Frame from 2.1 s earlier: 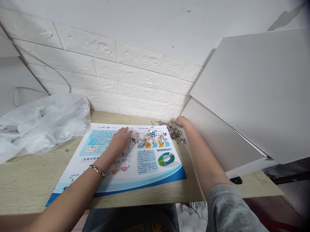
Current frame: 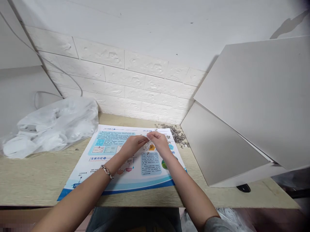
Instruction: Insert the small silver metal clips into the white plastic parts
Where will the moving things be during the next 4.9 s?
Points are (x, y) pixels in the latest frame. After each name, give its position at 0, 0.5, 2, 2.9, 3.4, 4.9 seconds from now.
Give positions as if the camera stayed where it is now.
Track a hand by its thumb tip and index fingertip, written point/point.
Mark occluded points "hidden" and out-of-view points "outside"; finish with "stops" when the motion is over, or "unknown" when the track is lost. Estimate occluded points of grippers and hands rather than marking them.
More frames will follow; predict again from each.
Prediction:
round white plastic part: (147, 145) (147, 145) (146, 140) (140, 131) (142, 134) (145, 139)
left hand: (148, 141)/(149, 142) (148, 137)/(148, 140) (150, 146)/(154, 134) (136, 131)/(138, 127) (140, 136)/(141, 130) (149, 143)/(152, 136)
right hand: (150, 133)/(149, 136) (148, 138)/(146, 138) (149, 139)/(145, 138) (156, 140)/(157, 142) (160, 134)/(160, 137) (150, 135)/(147, 139)

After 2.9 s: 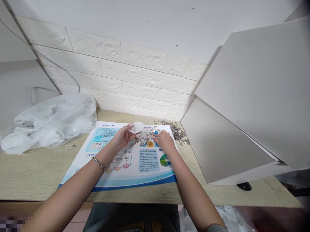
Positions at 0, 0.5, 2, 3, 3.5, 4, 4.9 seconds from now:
round white plastic part: (137, 128) (139, 131) (142, 136) (143, 132) (147, 131) (146, 131) (143, 132)
left hand: (133, 128)/(135, 124) (138, 132)/(139, 127) (146, 140)/(150, 132) (143, 136)/(146, 127) (146, 142)/(139, 119) (140, 137)/(147, 129) (145, 136)/(143, 137)
right hand: (154, 137)/(155, 139) (158, 131)/(158, 134) (147, 132)/(145, 135) (160, 126)/(156, 129) (153, 129)/(152, 126) (151, 130)/(150, 127) (149, 135)/(153, 142)

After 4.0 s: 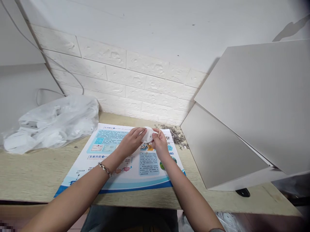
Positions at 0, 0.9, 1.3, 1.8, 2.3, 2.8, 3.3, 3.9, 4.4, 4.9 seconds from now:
round white plastic part: (148, 135) (144, 135) (146, 137) (147, 136) (140, 139) stops
left hand: (142, 140)/(148, 133) (146, 139)/(145, 140) (146, 141)/(147, 137) (147, 141)/(146, 136) (144, 137)/(142, 138) (145, 137)/(143, 139) (145, 136)/(142, 138) (145, 136)/(141, 136) (145, 136)/(141, 136) (145, 136)/(142, 134)
right hand: (152, 133)/(152, 131) (150, 139)/(154, 145) (150, 141)/(156, 145) (150, 139)/(154, 144) (148, 142)/(147, 149) (144, 140)/(144, 149) (146, 139)/(144, 148) (145, 140)/(143, 148) (145, 140)/(151, 147) (146, 140)/(148, 148)

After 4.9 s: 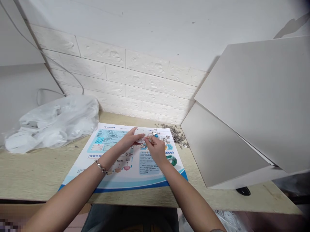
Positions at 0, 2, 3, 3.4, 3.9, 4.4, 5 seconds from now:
round white plastic part: (141, 139) (140, 143) (147, 137) (147, 137) (147, 136) stops
right hand: (146, 139)/(149, 147) (143, 141)/(146, 149) (152, 135)/(151, 141) (153, 134)/(157, 140) (152, 135)/(158, 140) (154, 133)/(154, 135) (156, 132)/(159, 137)

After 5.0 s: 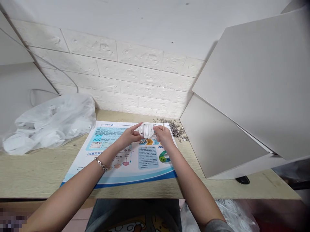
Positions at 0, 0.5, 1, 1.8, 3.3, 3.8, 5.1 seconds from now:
round white plastic part: (147, 130) (147, 131) (134, 126) (131, 126) (142, 133) (142, 138) (143, 136)
left hand: (144, 138)/(142, 123) (146, 140)/(143, 125) (136, 126)/(134, 124) (132, 126)/(129, 124) (141, 130)/(143, 129) (144, 131)/(146, 133) (146, 133)/(147, 127)
right hand: (153, 127)/(157, 132) (155, 126)/(157, 132) (166, 122)/(163, 124) (176, 125)/(176, 126) (153, 124)/(154, 126) (143, 133)/(142, 131) (147, 131)/(144, 130)

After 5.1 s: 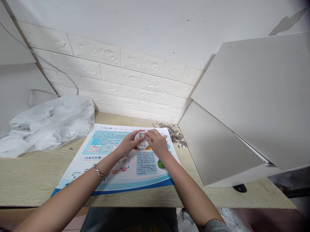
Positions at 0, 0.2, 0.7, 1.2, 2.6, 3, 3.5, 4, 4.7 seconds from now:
round white plastic part: (142, 140) (141, 140) (143, 145) (142, 146) (147, 138) (144, 134) (143, 136) (134, 131) (139, 140)
left hand: (146, 138)/(146, 132) (144, 136)/(145, 133) (145, 139)/(147, 141) (144, 137)/(146, 142) (146, 142)/(150, 140) (143, 137)/(146, 134) (144, 140)/(145, 132) (137, 132)/(137, 131) (140, 136)/(140, 137)
right hand: (146, 136)/(143, 135) (149, 133)/(146, 132) (147, 128)/(146, 139) (144, 131)/(145, 140) (150, 135)/(151, 130) (149, 134)/(148, 133) (148, 135)/(147, 140) (147, 132)/(148, 139) (144, 137)/(147, 144)

